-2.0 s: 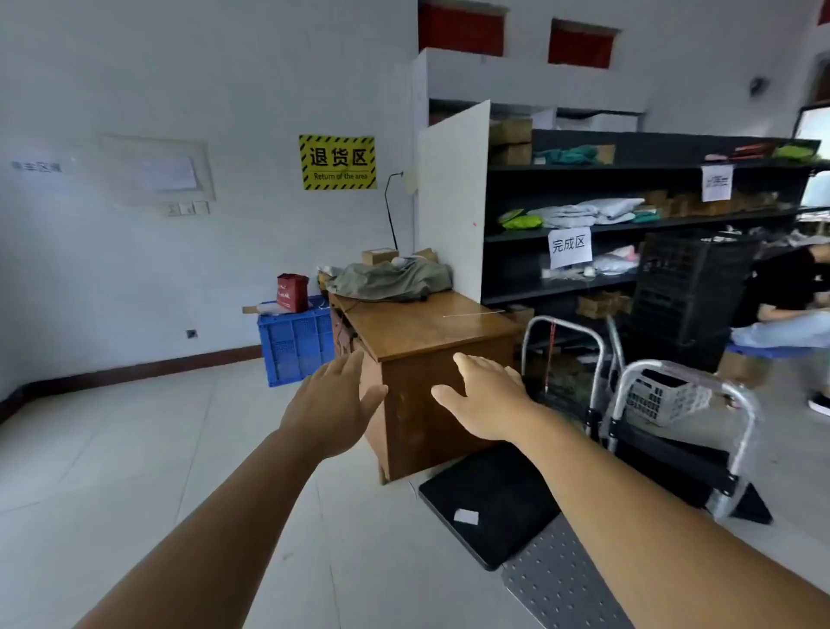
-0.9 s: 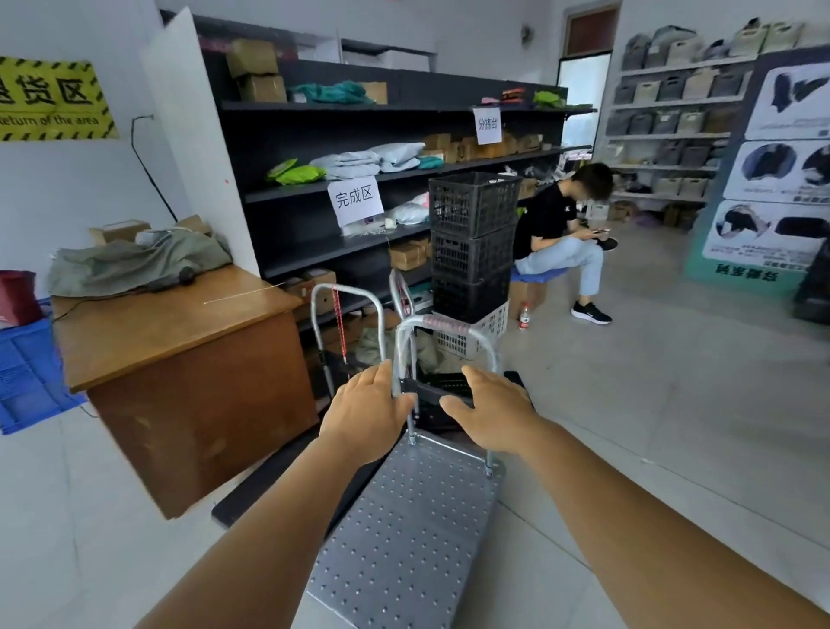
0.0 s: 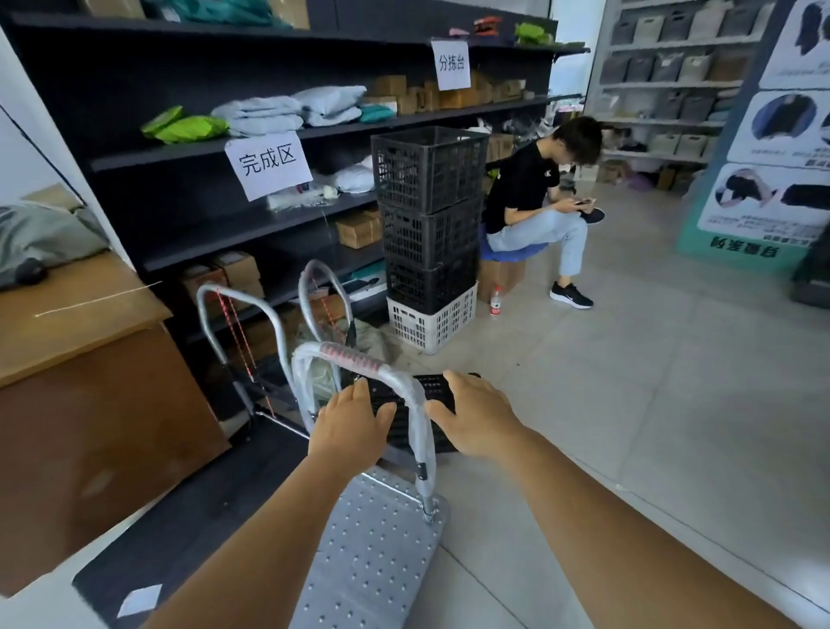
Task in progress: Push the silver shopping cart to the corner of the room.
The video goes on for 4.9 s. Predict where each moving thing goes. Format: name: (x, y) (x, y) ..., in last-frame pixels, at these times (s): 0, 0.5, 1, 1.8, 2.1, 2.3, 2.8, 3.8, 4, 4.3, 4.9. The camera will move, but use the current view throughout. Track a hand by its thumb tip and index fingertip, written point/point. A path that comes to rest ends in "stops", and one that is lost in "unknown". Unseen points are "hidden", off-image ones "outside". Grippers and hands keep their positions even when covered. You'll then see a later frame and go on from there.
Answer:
silver platform cart with plastic-wrapped handle: (370, 538) (370, 538) (370, 538) (388, 439) (393, 452) (393, 473) (387, 549) outside outside outside outside
left hand: (389, 401)/(361, 379) (432, 368)/(407, 370) (412, 353)/(378, 358) (398, 381)/(356, 371) (403, 399)/(357, 385) (403, 422)/(353, 407) (378, 550)/(321, 515) outside outside outside outside
right hand: (426, 396)/(446, 367) (463, 347)/(460, 326) (424, 325)/(419, 310) (399, 336)/(386, 330) (382, 356)/(366, 348) (376, 380)/(357, 368) (359, 450)/(317, 429) outside outside outside outside

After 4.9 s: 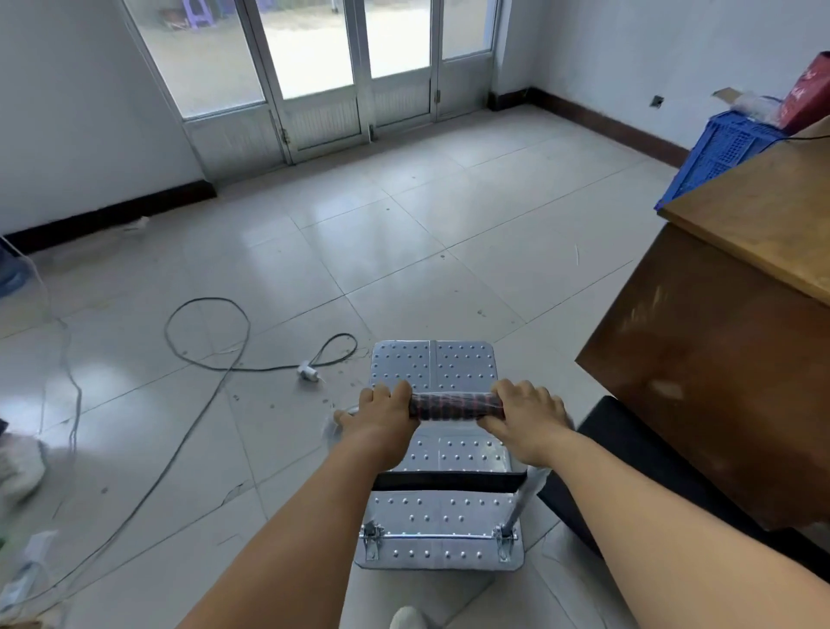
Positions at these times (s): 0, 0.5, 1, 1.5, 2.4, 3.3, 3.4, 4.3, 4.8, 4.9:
silver platform cart with plastic-wrapped handle: (438, 451) (435, 342) (434, 265) (421, 212) (410, 147) (421, 109) (425, 105) (462, 80) (485, 71) (489, 70)
left hand: (416, 410)/(405, 401) (417, 286)/(409, 281) (416, 207)/(409, 205) (409, 156)/(405, 154) (391, 93)/(391, 90) (410, 57)/(410, 55) (414, 53)/(415, 52) (458, 31)/(458, 30) (483, 21)/(482, 21) (488, 20)/(487, 19)
right hand: (477, 414)/(493, 397) (463, 286)/(476, 280) (453, 205)/(463, 204) (440, 155)/(450, 154) (414, 91)/(425, 95) (425, 57)/(435, 61) (429, 54)/(438, 57) (470, 34)/(478, 37) (494, 22)/(503, 25) (499, 21)/(507, 24)

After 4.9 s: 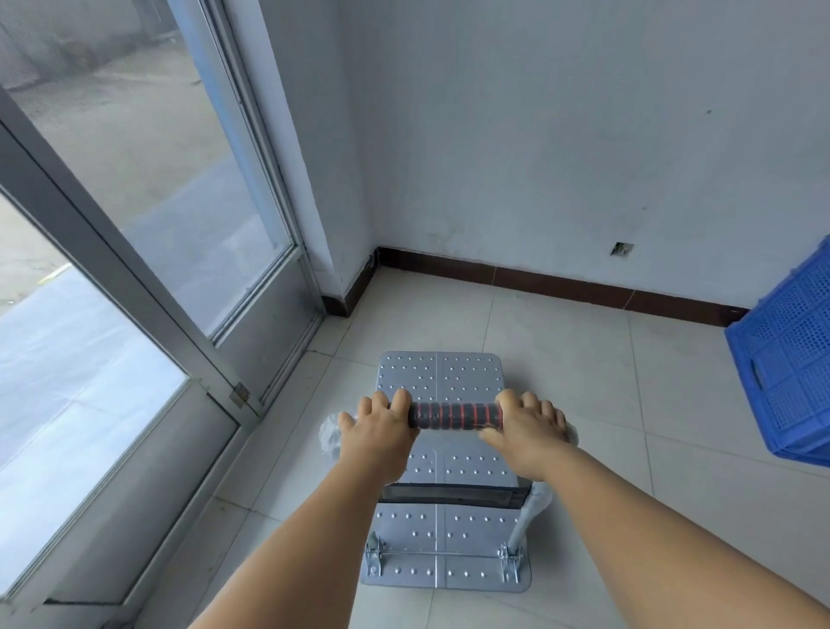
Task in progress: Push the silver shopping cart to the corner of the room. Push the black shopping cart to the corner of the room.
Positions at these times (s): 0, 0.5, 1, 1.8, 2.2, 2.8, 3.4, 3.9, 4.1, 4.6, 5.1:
silver platform cart with plastic-wrapped handle: (442, 463) (434, 358) (428, 312) (416, 315) (416, 315) hidden hidden hidden hidden hidden hidden
left hand: (416, 421)/(402, 403) (411, 290)/(401, 283) (389, 262)/(382, 232) (457, 287)/(450, 246) (543, 377)/(552, 323) outside unknown
right hand: (477, 424)/(499, 407) (457, 295)/(473, 286) (430, 270)/(444, 253) (482, 283)/(518, 265) (587, 385)/(636, 381) outside unknown

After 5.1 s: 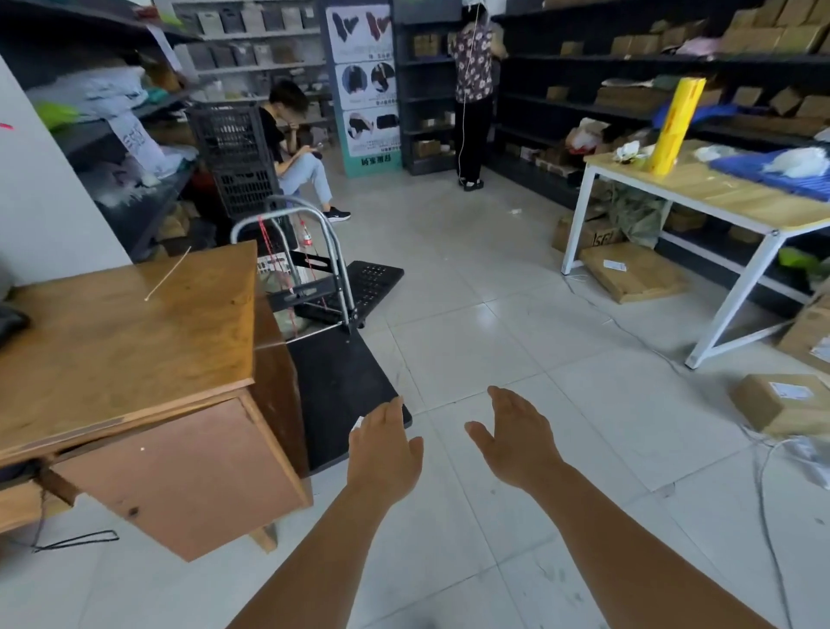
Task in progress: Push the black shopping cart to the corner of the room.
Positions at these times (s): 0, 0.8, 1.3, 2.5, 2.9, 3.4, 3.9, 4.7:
black perforated platform cart with gray handle: (361, 287) (361, 287) (361, 287) (361, 287) (361, 287) (334, 195) (341, 193) (366, 188)
left hand: (419, 429)/(400, 391) (444, 271)/(426, 255) (443, 228)/(424, 219) (339, 177)/(325, 171) (314, 180)/(300, 172) (290, 205)/(287, 191) (300, 203)/(298, 191) (335, 196)/(324, 184)
right hand: (470, 417)/(492, 381) (472, 254)/(481, 241) (464, 206)/(464, 197) (353, 173)/(353, 172) (327, 178)/(324, 174) (301, 202)/(298, 198) (316, 201)/(313, 200) (347, 193)/(344, 191)

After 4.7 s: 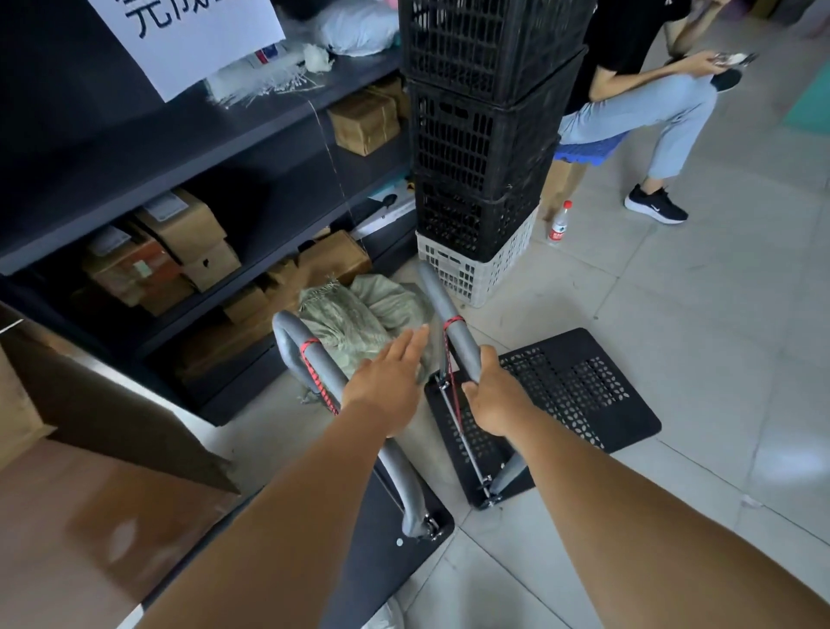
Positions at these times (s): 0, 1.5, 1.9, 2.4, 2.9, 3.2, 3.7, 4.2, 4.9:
black perforated platform cart with gray handle: (542, 409) outside outside outside hidden hidden hidden hidden hidden
left hand: (409, 378)/(420, 319) outside outside outside unknown
right hand: (466, 381)/(476, 361) outside outside outside unknown

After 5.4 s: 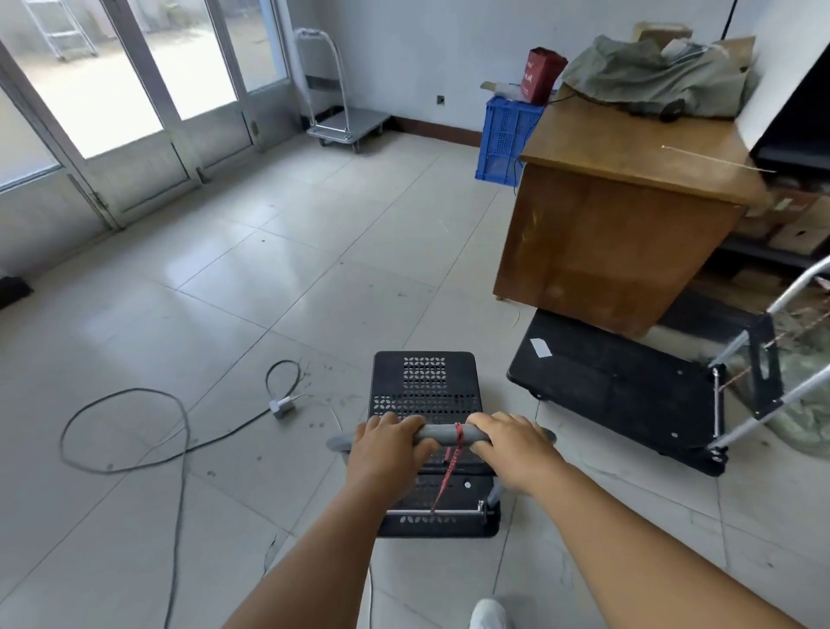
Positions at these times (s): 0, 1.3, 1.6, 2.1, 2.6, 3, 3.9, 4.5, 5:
black perforated platform cart with gray handle: (431, 437) (376, 214) (363, 189) (353, 150) (332, 122) (329, 105) (327, 75) (337, 64) (350, 53)
left hand: (432, 433)/(425, 425) (378, 209)/(372, 213) (362, 182)/(357, 185) (344, 145)/(340, 149) (332, 118)/(329, 123) (321, 99)/(320, 103) (318, 71)/(319, 74) (330, 58)/(331, 61) (341, 50)/(342, 43)
right hand: (472, 436)/(468, 427) (395, 209)/(401, 210) (377, 180)/(383, 183) (358, 146)/(363, 149) (345, 118)/(349, 121) (333, 100)/(337, 103) (328, 70)/(332, 73) (338, 58)/(342, 61) (353, 48)/(355, 50)

